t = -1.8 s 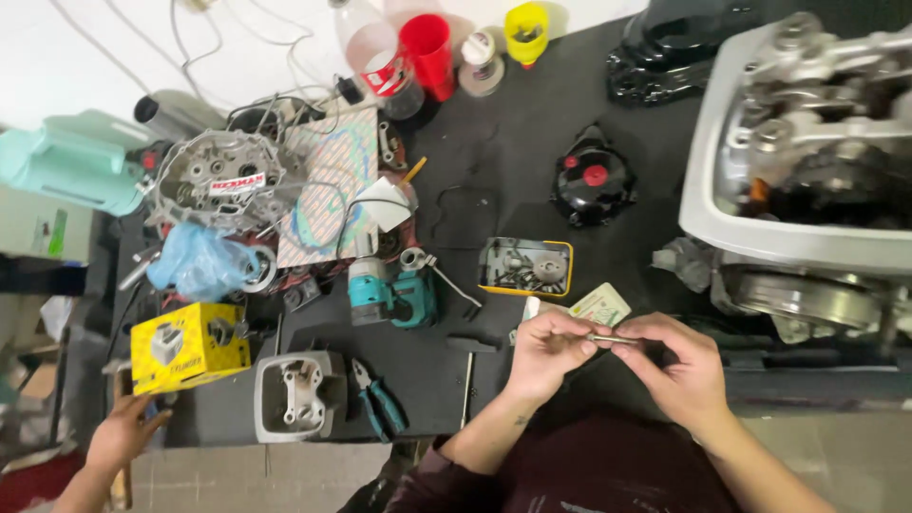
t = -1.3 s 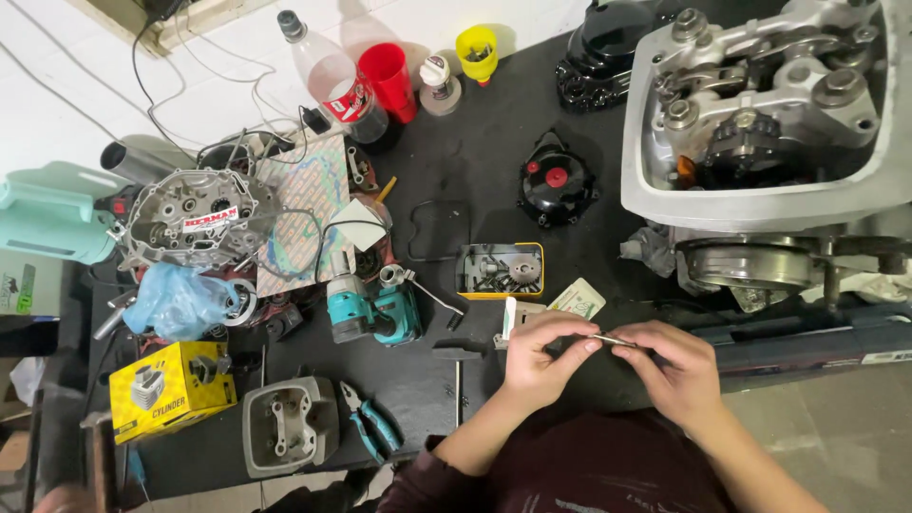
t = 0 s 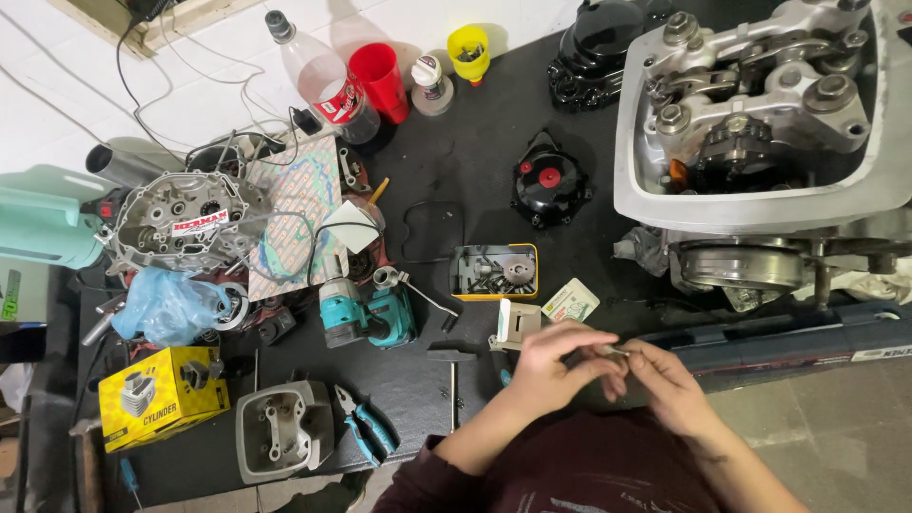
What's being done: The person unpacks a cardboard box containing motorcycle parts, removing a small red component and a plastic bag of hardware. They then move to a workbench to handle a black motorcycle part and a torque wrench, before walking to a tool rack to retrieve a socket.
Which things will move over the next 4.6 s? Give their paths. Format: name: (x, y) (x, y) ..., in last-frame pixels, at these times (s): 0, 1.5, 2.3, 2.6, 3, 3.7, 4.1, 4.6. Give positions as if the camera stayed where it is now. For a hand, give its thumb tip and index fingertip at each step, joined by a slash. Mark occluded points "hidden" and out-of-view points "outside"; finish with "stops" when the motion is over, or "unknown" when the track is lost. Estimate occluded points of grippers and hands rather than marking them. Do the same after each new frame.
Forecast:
small metal bolt: (616, 351) (479, 283) hidden hidden hidden hidden hidden hidden
long dark blue tool case: (784, 346) (784, 346) (784, 346) (784, 346) (784, 346) (820, 360) (807, 373) (815, 358)
left hand: (613, 365)/(611, 342) (486, 281)/(485, 271) (574, 333)/(570, 306) (577, 334)/(574, 333) (632, 353)/(644, 323) (721, 403)/(743, 359) (736, 365)/(745, 344) (739, 358)/(737, 332)
right hand: (626, 363)/(608, 374) (655, 384)/(649, 358) (705, 510)/(642, 458) (707, 409)/(691, 395) (679, 451)/(683, 449) (769, 361)/(774, 359) (763, 375)/(756, 365) (772, 375)/(764, 361)

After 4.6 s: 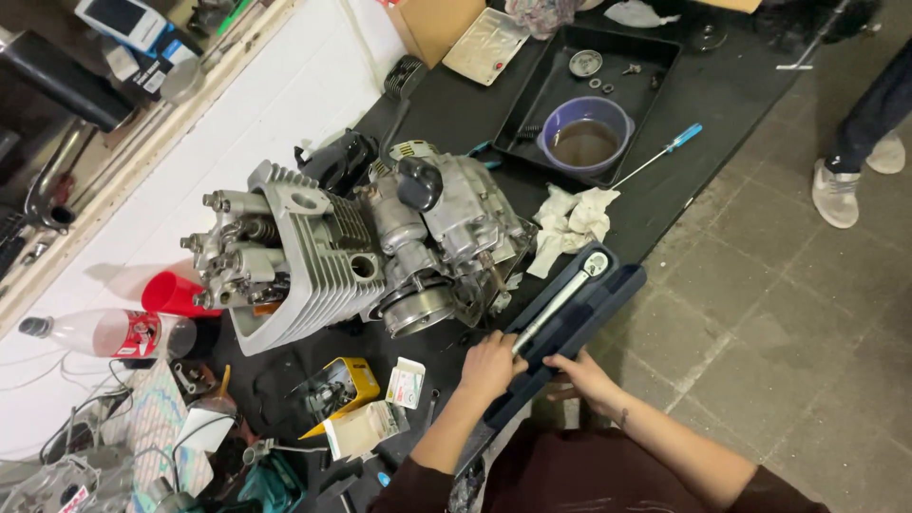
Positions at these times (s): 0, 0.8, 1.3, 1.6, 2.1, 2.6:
long dark blue tool case: (567, 328) (548, 336) (514, 329) stops
silver torque wrench: (550, 309) (529, 358) (540, 355) (555, 377) (565, 380) (571, 406)
left hand: (521, 360)/(512, 341) (483, 400)/(504, 418) (491, 412)/(506, 422) (501, 429)/(515, 435) (498, 439)/(510, 440) (490, 459)/(500, 448)
right hand: (549, 358)/(554, 345) (555, 358)/(559, 359) (613, 345)/(602, 344) (616, 349)/(626, 340) (638, 351)/(641, 342) (529, 384)/(526, 344)

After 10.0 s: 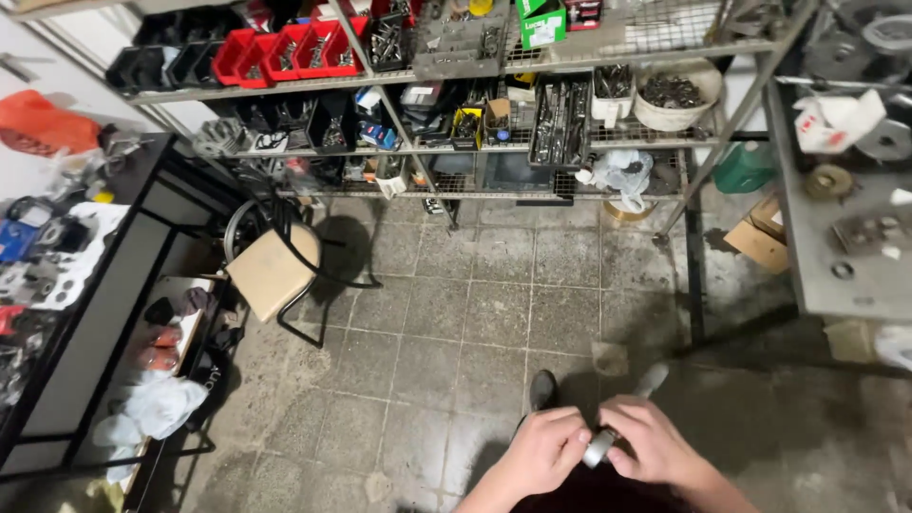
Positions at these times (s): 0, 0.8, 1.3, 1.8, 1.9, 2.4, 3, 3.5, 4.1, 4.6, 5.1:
silver torque wrench: (616, 425) (572, 180) (571, 200) (592, 206) (591, 207) (587, 203) (585, 201) (584, 199) (590, 204) (594, 223) (603, 235)
chrome deep socket: hidden hidden hidden hidden (552, 158) (563, 148) (567, 151) (567, 168) (581, 178) (602, 201) (609, 202)
left hand: (587, 434)/(578, 441) (572, 191)/(565, 188) (572, 187)/(574, 207) (597, 195)/(595, 206) (596, 197)/(594, 208) (591, 193)/(590, 204) (587, 187)/(591, 205) (588, 186)/(590, 201) (594, 194)/(591, 204) (597, 212)/(599, 224) (604, 225)/(608, 235)
right hand: (604, 451)/(601, 419) (582, 178)/(568, 192) (568, 163)/(567, 162) (536, 153)/(541, 141) (535, 148)/(537, 134) (553, 118)/(542, 118) (556, 130)/(542, 115) (554, 148)/(541, 136) (563, 160)/(559, 153) (591, 168)/(583, 182) (594, 182)/(591, 180)

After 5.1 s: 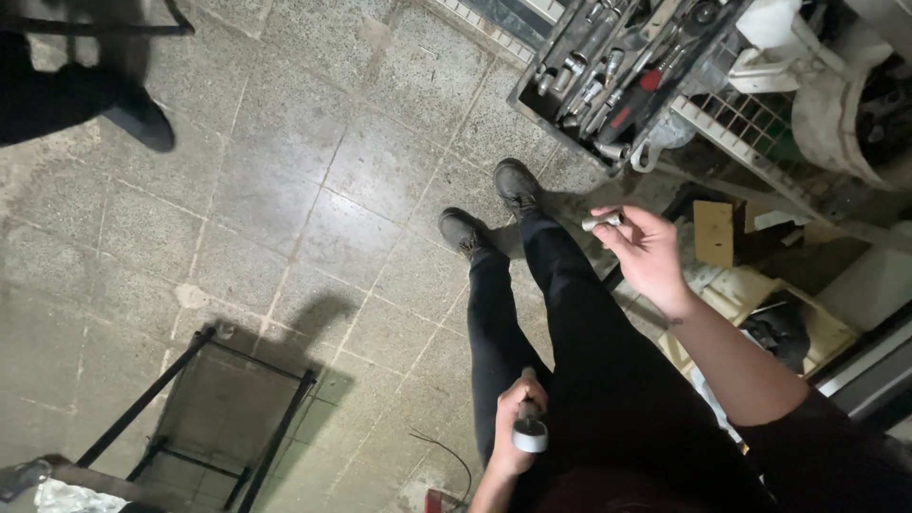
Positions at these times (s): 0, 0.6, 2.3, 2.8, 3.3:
silver torque wrench: (529, 418) (529, 412) (529, 388) (534, 380) (532, 380)
chrome deep socket: (601, 221) (619, 178) (557, 72) stops
left hand: (542, 400)/(538, 409) (541, 393)/(539, 403) (532, 380)/(543, 386) (543, 387)/(548, 382) (536, 371)/(548, 381)
right hand: (601, 229)/(600, 212) (613, 186)/(629, 181) unknown

